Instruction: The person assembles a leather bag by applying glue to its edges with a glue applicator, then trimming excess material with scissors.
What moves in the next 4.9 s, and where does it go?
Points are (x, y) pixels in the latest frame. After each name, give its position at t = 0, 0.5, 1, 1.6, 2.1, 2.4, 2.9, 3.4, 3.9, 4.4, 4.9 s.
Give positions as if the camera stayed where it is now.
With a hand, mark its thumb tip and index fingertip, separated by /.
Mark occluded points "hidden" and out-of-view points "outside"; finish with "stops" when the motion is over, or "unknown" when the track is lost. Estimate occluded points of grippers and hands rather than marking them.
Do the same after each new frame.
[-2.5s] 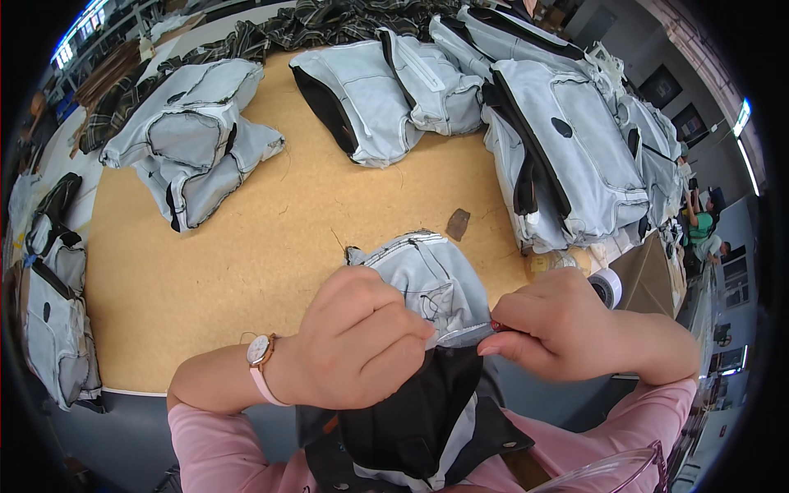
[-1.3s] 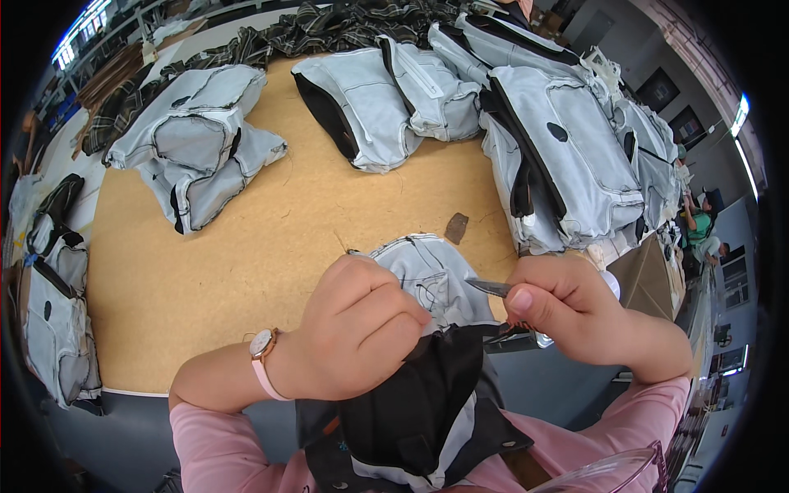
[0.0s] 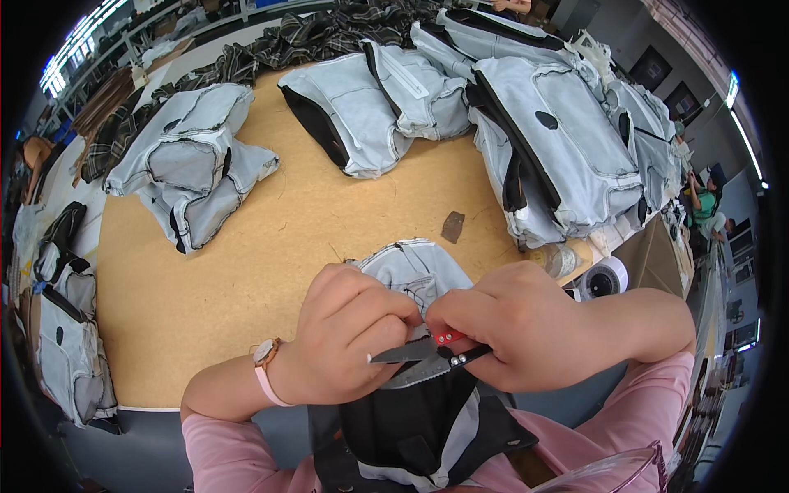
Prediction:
light grey bag with black lining: (417, 367) (419, 348) (412, 349) (410, 351) (406, 353) (405, 352) (404, 358) (407, 354) (407, 351) (415, 354) (413, 364)
red-handled thread snips: (441, 349) (528, 320) (458, 370) (507, 363) (440, 376) (455, 365) (458, 366) (457, 373) (437, 376) (463, 402) (488, 320)
left hand: (399, 341)/(394, 337) (396, 328)/(392, 330) (377, 326)/(372, 333) (376, 330)/(405, 318) (381, 327)/(405, 317) (384, 326)/(413, 305) (398, 325)/(424, 320) (401, 327)/(402, 322) (397, 328)/(410, 317) (404, 324)/(413, 313) (404, 323)/(400, 319)
right hand: (466, 350)/(447, 324) (533, 324)/(503, 300) (467, 348)/(479, 342) (460, 383)/(484, 334) (448, 377)/(423, 394) (464, 375)/(447, 384) (461, 363)/(450, 391) (465, 399)/(443, 405) (440, 383)/(422, 400) (452, 418)/(458, 387) (475, 347)/(513, 332)

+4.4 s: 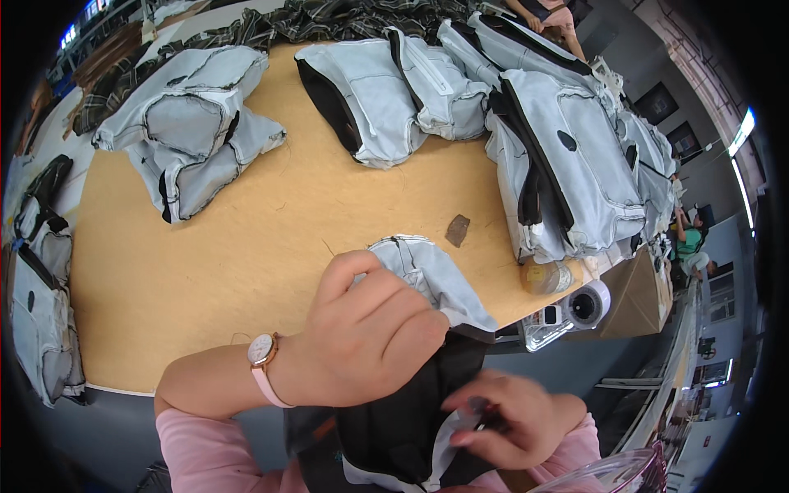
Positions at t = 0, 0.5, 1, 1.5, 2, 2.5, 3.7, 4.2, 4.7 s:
light grey bag with black lining: (425, 364) (423, 373) (421, 364) (421, 370) (415, 380) (412, 379) hidden (411, 378) (411, 376)
red-handled thread snips: (476, 417) (501, 333) (558, 246) (456, 393) (442, 388) stops
left hand: (413, 329)/(431, 321) (418, 330)/(418, 326) (408, 328)/(422, 322) (408, 338)/(422, 332) (417, 337)/(414, 340) (413, 339)/(420, 336) unknown
right hand: (465, 433)/(470, 401) (484, 359)/(526, 348) (550, 257)/(540, 280) (455, 395)/(439, 408) (448, 391)/(430, 401) (445, 393)/(424, 400) (445, 387)/(428, 401) stops

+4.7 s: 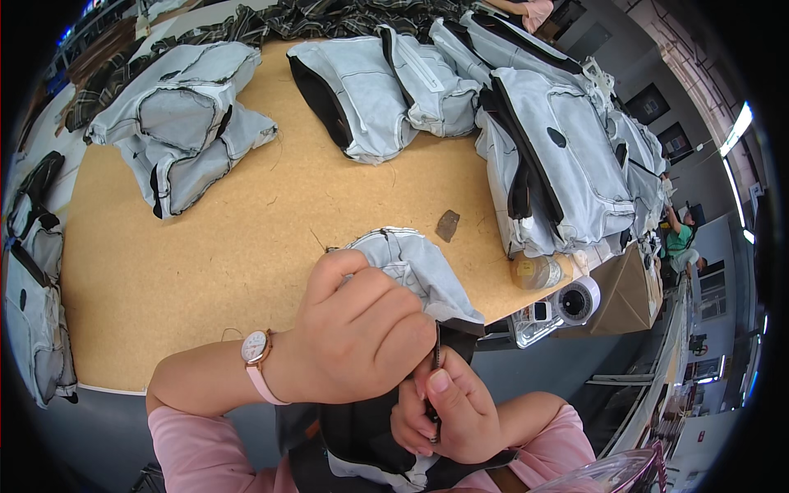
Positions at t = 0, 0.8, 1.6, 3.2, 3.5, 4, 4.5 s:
light grey bag with black lining: (407, 367) (407, 370) (421, 336) (409, 337) (403, 342) (399, 350) (398, 348)
red-handled thread snips: (435, 376) (435, 375) (494, 293) hidden hidden (490, 242) (490, 242)
left hand: (410, 332)/(409, 329) (406, 335)/(415, 332) (396, 304)/(406, 296) (354, 295)/(370, 279) (357, 287)/(375, 264) (383, 310)/(388, 290) (380, 306)/(389, 282)
right hand: (444, 374)/(423, 390) (442, 377)/(427, 398) (485, 304)/(475, 299) (461, 277)/(446, 247) (442, 265)/(421, 233) (427, 324)/(412, 259) (435, 319)/(424, 304)

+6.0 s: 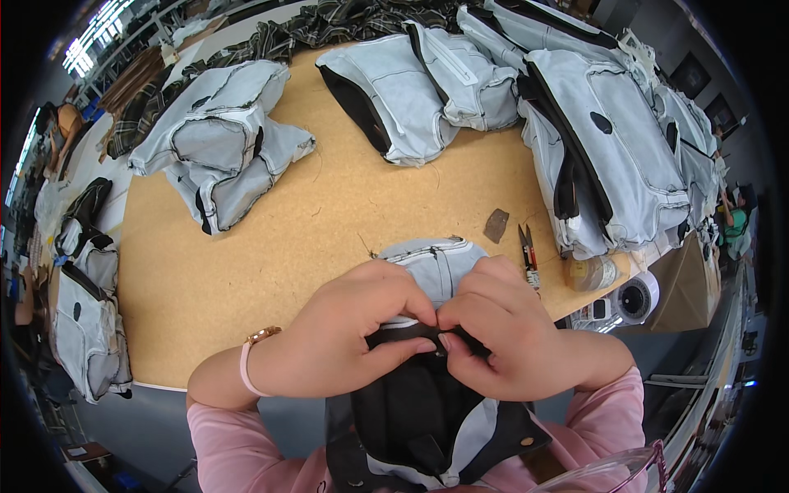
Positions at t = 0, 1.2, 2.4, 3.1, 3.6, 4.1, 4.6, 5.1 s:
left hand: (424, 348)/(428, 322) (422, 343)/(430, 328) (430, 347)/(430, 329) (423, 350)/(422, 349) (419, 349)/(418, 347) (415, 350)/(416, 350) (423, 351)/(428, 341) (425, 357)/(434, 346)
right hand: (450, 338)/(447, 329) (465, 339)/(457, 330) (492, 331)/(486, 324) (456, 353)/(461, 332) (454, 357)/(458, 338) (462, 363)/(460, 352) (457, 356)/(454, 342) (460, 353)/(462, 337)

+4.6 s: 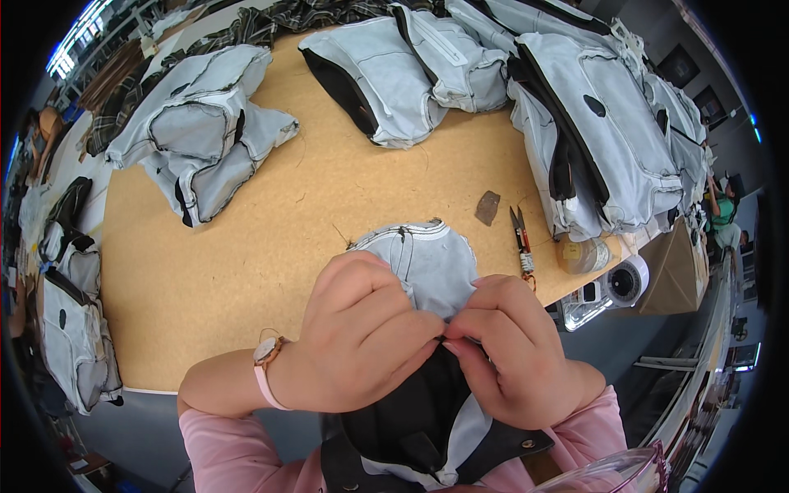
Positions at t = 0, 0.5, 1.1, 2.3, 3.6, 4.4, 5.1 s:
light grey bag with black lining: (432, 357) (432, 361) (425, 359) (417, 364) (412, 360) (399, 375) (396, 377)
left hand: (419, 341)/(427, 331) (422, 347)/(432, 336) (422, 337)/(428, 326) (390, 297)/(399, 287) (398, 332)/(390, 284) (339, 344)/(329, 175) (375, 277)/(370, 223)
right hand: (457, 344)/(454, 330) (459, 341)/(462, 325) (478, 336)/(466, 326) (446, 296)/(436, 289) (413, 340)/(422, 317) (490, 298)/(487, 281) (398, 246)/(371, 213)

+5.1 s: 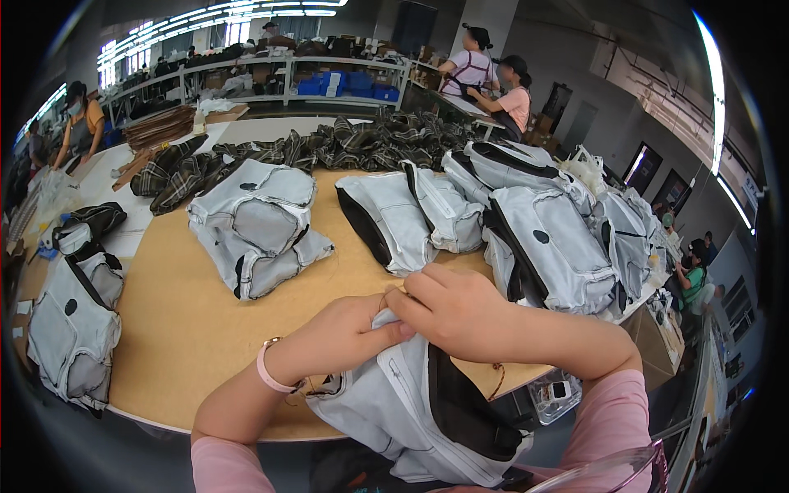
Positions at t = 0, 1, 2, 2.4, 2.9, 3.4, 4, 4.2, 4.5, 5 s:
light grey bag with black lining: (417, 397) (368, 301) (362, 345) (393, 366) (416, 352) (401, 360) (404, 365) (405, 367) (413, 373) (417, 377)
red-handled thread snips: (492, 327) (492, 327) (492, 327) (492, 327) (492, 327) (489, 327) (487, 328) (485, 339) (521, 291) (473, 284)
left hand: (412, 325)/(402, 306) (338, 351)/(313, 322) (353, 382)/(315, 357) (357, 327)/(341, 294) (379, 305)/(392, 275) (359, 294)/(384, 269) (364, 298)/(389, 266) (367, 301)/(390, 265) (369, 313)/(400, 279) (386, 317)/(411, 285)
right hand: (422, 314)/(413, 292) (401, 297)/(395, 294) (376, 291)/(375, 266) (443, 334)/(432, 294) (445, 370)/(431, 339) (469, 330)/(470, 308) (486, 347)/(489, 326) (492, 350)/(492, 330) (518, 296)/(509, 280) (455, 318)/(493, 293)

